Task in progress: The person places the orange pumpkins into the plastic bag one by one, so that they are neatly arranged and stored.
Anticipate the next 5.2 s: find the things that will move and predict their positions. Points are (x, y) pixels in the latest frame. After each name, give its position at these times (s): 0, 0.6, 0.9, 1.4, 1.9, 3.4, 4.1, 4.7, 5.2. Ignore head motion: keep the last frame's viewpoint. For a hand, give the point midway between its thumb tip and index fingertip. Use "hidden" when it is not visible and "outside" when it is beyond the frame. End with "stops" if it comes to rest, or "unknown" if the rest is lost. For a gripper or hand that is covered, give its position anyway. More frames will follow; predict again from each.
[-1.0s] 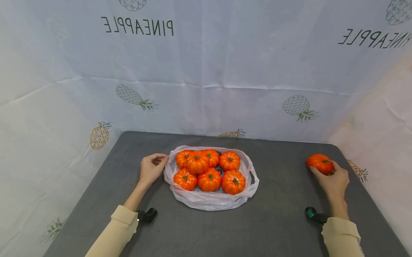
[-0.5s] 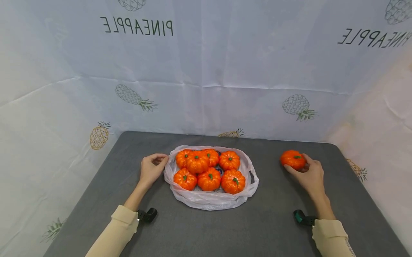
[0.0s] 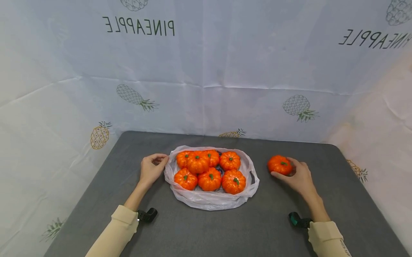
small orange pumpkin: (280, 166) (277, 167) (276, 168) (276, 163) (265, 158) (225, 162) (222, 163) stops
right hand: (283, 167) (281, 168) (279, 169) (278, 164) (267, 158) (223, 163) stops

